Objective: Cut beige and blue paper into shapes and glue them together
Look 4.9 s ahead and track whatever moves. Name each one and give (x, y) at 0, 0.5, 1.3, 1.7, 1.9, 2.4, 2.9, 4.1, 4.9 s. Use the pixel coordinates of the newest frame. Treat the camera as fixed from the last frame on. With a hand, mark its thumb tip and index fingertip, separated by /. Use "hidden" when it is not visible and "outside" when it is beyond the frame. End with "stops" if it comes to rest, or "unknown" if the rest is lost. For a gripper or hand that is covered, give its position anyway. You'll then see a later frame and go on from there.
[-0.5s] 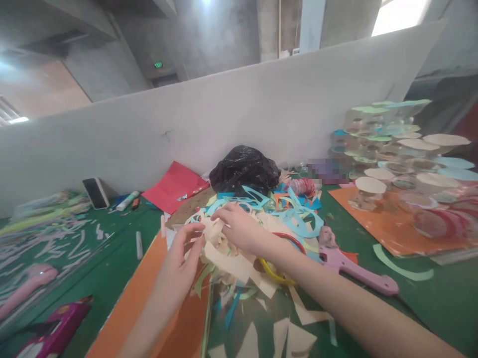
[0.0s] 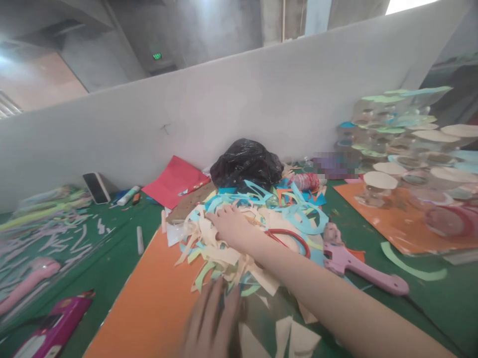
bunch of beige, green and blue paper scraps: (224, 244) (224, 234) (237, 227) (239, 226) (239, 227) (246, 178) (269, 196) (279, 225) (279, 225)
right hand: (218, 235)/(210, 218) (232, 212)/(218, 214) (245, 211)/(236, 200) (245, 219)/(240, 212) (242, 217)/(236, 211) (258, 169)/(243, 161) (298, 187)/(286, 167) outside outside

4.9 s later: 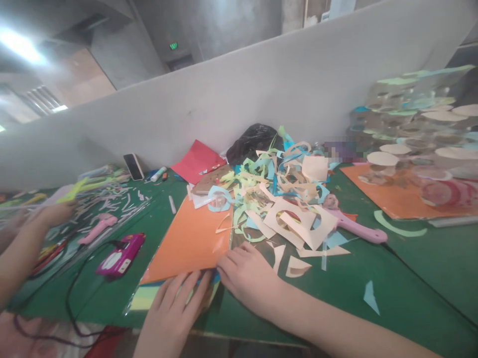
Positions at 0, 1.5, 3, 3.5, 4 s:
blue paper sheet: (187, 280) (198, 282) (117, 342) (205, 264) (212, 262)
left hand: (192, 295)/(209, 280) (186, 292)/(192, 284) unknown
right hand: (222, 267)/(226, 275) (225, 260)/(232, 269) (223, 281)/(212, 288) (250, 215)/(249, 224) (248, 220)/(246, 206)

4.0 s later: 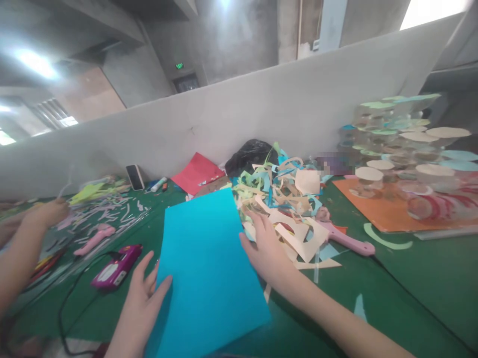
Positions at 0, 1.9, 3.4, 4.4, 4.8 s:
blue paper sheet: (208, 273) (206, 227) (242, 204) (246, 212) (251, 202)
right hand: (243, 232)/(242, 218) (230, 236)/(238, 247) (260, 201)/(269, 215) (261, 202)/(265, 211) (266, 199)/(273, 210)

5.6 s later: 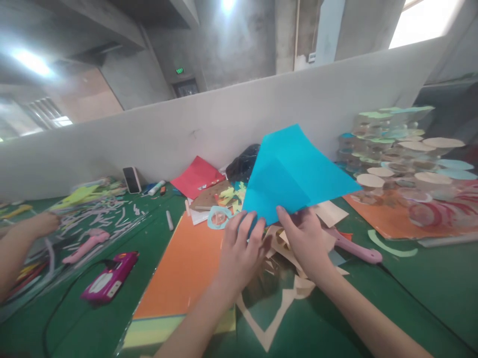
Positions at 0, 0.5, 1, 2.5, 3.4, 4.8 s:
blue paper sheet: (293, 174) (249, 176) (277, 175) (283, 180) (293, 172) (306, 168)
left hand: (265, 238)/(264, 221) (233, 211)/(232, 218) (258, 222)/(255, 221) (254, 222)/(255, 233) (260, 227)/(261, 239) (271, 237)/(267, 248)
right hand: (277, 205)/(282, 204) (269, 218)/(275, 197) (269, 206)/(266, 204) (275, 205)/(275, 203) (281, 200)/(286, 193) (291, 192)/(297, 185)

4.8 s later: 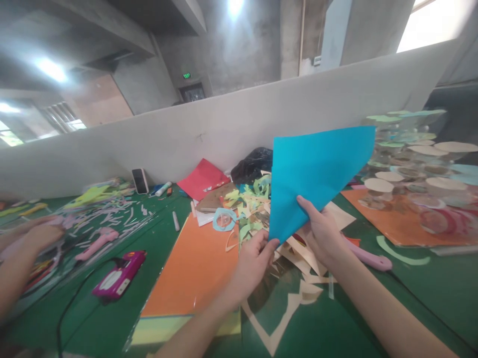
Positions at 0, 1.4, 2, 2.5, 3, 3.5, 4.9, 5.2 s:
blue paper sheet: (312, 171) (322, 170) (311, 174) (316, 172) (314, 174) (312, 175) stops
right hand: (297, 195)/(303, 187) (308, 189)/(312, 182) (299, 195)/(302, 186) (299, 196)/(304, 187) (299, 197)/(304, 188) stops

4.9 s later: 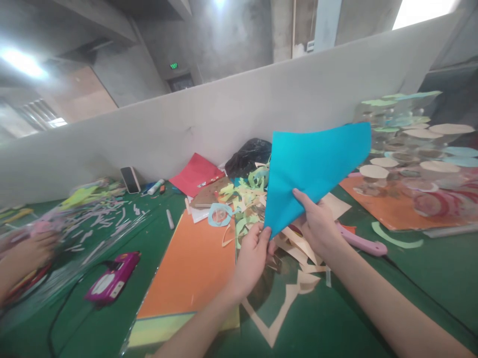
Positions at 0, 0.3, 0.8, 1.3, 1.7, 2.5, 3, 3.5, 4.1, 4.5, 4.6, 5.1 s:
blue paper sheet: (308, 169) (308, 168) (307, 165) (301, 169) (286, 171) (317, 151) (266, 142) (283, 164) (307, 169) (293, 172) (271, 178) (276, 186)
left hand: (270, 227)/(268, 240) (274, 229)/(274, 237) (283, 235)/(283, 235) (287, 237)/(284, 244) (284, 235)/(281, 242) (279, 232)/(274, 225) (266, 222)/(263, 240) (279, 237)/(281, 248) (277, 237)/(273, 248) (276, 234)/(275, 241) (273, 231)/(273, 232) (275, 233)/(273, 235)
right hand: (294, 189)/(300, 184) (296, 187)/(301, 181) (298, 185)/(302, 179) (292, 187)/(296, 181) (281, 196)/(283, 194) (295, 186)/(298, 184) (256, 219)/(263, 236) (303, 175)/(291, 183) (369, 158)/(347, 150) (326, 167)/(307, 172) (276, 196)/(272, 209) (272, 202)/(276, 220)

